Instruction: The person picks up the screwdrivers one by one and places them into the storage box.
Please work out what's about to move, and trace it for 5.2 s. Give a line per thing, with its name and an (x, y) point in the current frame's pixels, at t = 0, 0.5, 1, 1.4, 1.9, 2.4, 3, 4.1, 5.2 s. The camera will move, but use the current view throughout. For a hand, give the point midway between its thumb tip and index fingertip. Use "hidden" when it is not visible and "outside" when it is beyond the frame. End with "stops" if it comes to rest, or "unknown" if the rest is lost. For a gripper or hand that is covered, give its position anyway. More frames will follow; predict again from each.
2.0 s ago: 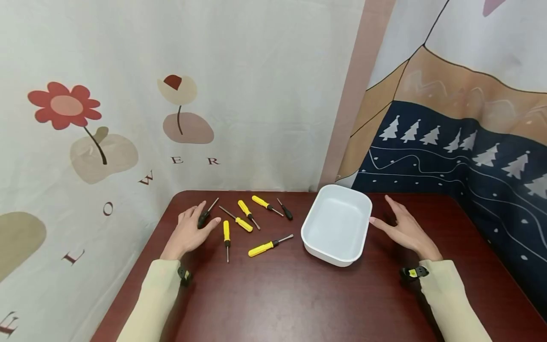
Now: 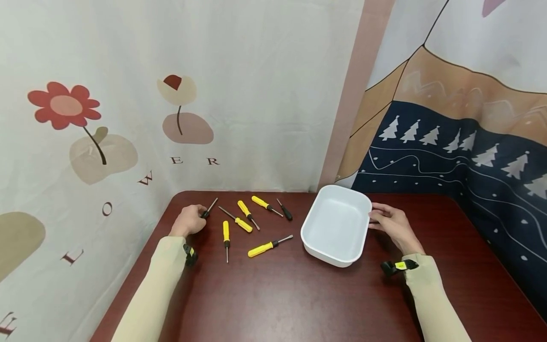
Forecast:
black-handled screwdriver: (206, 214) (206, 215) (206, 214) (210, 214) (215, 214) (221, 213) (231, 212) (246, 211) (261, 211)
left hand: (196, 216) (196, 217) (196, 217) (202, 216) (207, 216) (214, 215) (223, 214) (237, 213) (253, 214)

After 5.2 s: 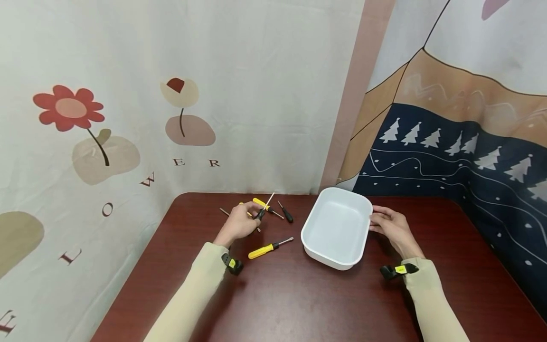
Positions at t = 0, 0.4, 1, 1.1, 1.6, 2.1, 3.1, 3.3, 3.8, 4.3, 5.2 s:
black-handled screwdriver: (262, 213) (267, 213) (276, 212) (278, 212) (286, 212) (294, 211) (309, 211) (314, 213) (322, 214) (332, 216) (343, 219)
left hand: (253, 215) (260, 215) (269, 216) (271, 215) (279, 214) (288, 214) (303, 213) (307, 214) (317, 216) (327, 219) (337, 221)

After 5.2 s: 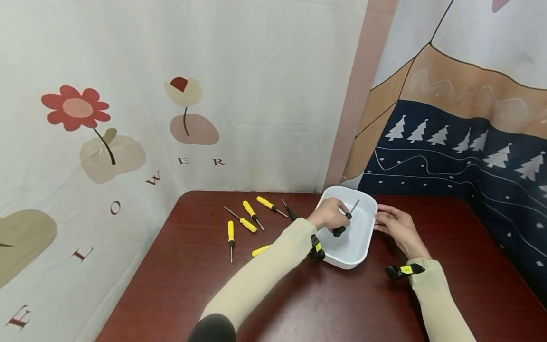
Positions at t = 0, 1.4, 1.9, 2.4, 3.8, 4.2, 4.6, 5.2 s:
black-handled screwdriver: (347, 218) (355, 233) (358, 237) hidden (360, 236) stops
left hand: (341, 220) (348, 233) (352, 235) unknown

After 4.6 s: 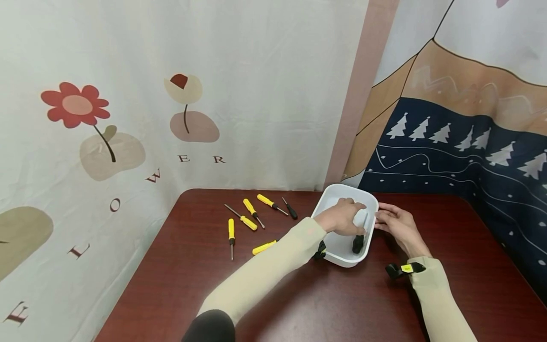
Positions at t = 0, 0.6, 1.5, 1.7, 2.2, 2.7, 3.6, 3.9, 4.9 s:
left hand: (359, 219) (347, 207) (316, 192) (307, 190) (288, 191) (266, 192) (233, 208) (227, 217) (221, 227)

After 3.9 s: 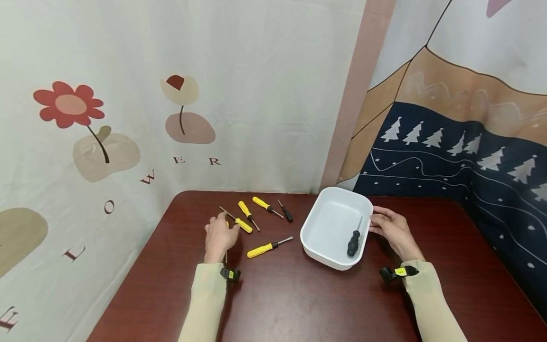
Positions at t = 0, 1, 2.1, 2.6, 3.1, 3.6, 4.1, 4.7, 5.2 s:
yellow-handled screwdriver: (226, 242) (226, 238) (230, 229) (241, 223) (252, 224) (263, 224) (274, 220) (282, 216) (289, 215)
left hand: (223, 219) (216, 229) (221, 219) (233, 212) (244, 212) (256, 211) (268, 207) (278, 203) (286, 202)

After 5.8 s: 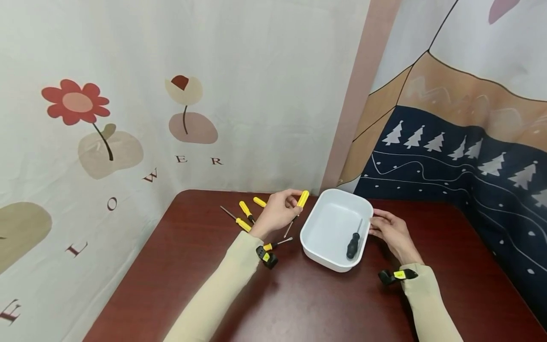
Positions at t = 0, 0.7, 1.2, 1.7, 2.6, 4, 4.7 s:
yellow-handled screwdriver: (297, 211) (311, 212) (318, 214) (323, 217) (334, 223) (341, 221) (345, 225)
left hand: (295, 201) (309, 203) (317, 205) (323, 208) (334, 213) (339, 213) (342, 216)

